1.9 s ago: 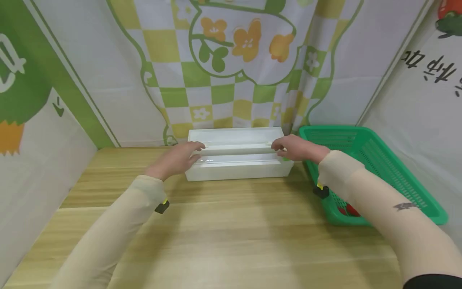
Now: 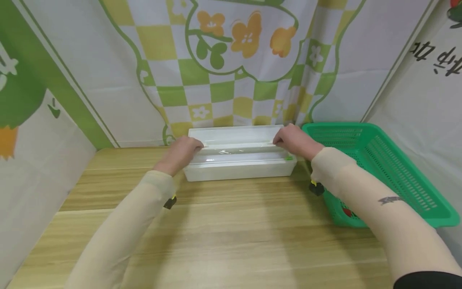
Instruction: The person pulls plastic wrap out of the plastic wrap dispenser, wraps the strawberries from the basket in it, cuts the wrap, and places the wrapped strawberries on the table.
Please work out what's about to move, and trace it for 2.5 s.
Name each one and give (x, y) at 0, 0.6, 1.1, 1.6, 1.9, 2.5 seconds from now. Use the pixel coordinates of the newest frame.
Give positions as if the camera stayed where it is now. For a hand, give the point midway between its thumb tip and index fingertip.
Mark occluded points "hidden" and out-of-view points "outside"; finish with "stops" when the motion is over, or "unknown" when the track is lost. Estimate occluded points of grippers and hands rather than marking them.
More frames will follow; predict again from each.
clear plastic wrap sheet: (238, 152) (237, 142) (235, 132) (234, 121) (234, 113) (234, 97)
left hand: (196, 149) (190, 134) (185, 114) (178, 91) (176, 76) (167, 43)
right hand: (272, 145) (270, 128) (272, 108) (275, 86) (278, 72) (285, 43)

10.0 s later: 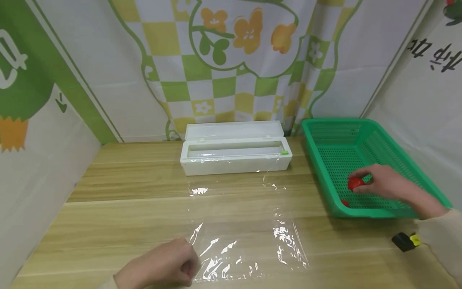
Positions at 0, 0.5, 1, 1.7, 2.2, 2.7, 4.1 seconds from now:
red strawberry: (355, 184) (335, 170) (289, 197) (254, 228) (244, 236) (242, 239) (242, 240)
left hand: (176, 276) (180, 275) (180, 276) (182, 278) (181, 279) (184, 285) (202, 258)
right hand: (340, 184) (322, 172) (280, 198) (244, 227) (234, 236) (232, 240) (230, 235)

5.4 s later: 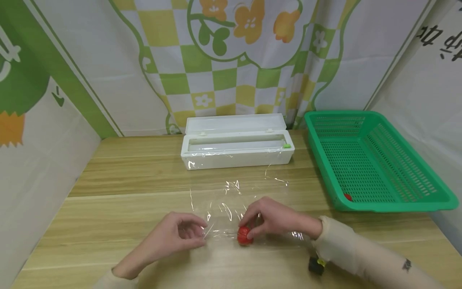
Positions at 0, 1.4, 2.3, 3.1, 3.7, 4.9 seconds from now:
left hand: (200, 232) (239, 236) (238, 236) (239, 235) (239, 234) (239, 224)
right hand: (237, 231) (237, 228) (267, 240) (285, 234) (274, 222) (239, 231)

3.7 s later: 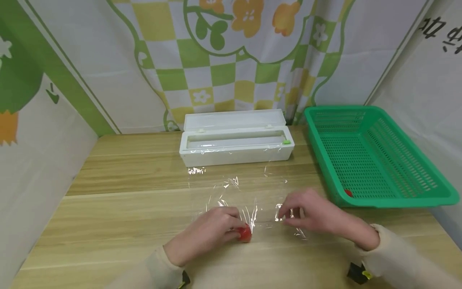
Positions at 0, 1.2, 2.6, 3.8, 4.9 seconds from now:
clear plastic wrap sheet: (239, 198) (240, 192) (239, 185) (237, 181) (236, 177)
red strawberry: (245, 234) (246, 228) (241, 216) (239, 208) (238, 202)
left hand: (238, 232) (238, 222) (234, 215) (229, 208) (230, 203)
right hand: (273, 219) (239, 229) (237, 213) (238, 200) (237, 198)

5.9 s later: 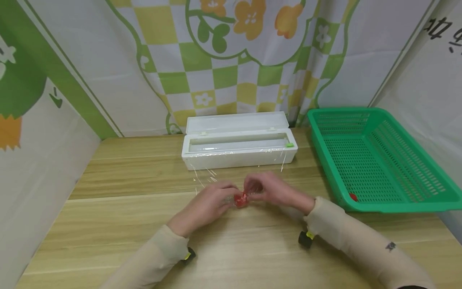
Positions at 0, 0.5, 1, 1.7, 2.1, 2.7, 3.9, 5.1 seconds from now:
red strawberry: (240, 200) (240, 195) (240, 193) (240, 188) (240, 187) (240, 188) (241, 190) hidden
left hand: (232, 199) (229, 192) (232, 193) (230, 185) (230, 186) (230, 185) (265, 154) (282, 149)
right hand: (240, 194) (237, 195) (239, 188) (238, 187) (240, 181) (272, 159) (276, 156) (279, 154)

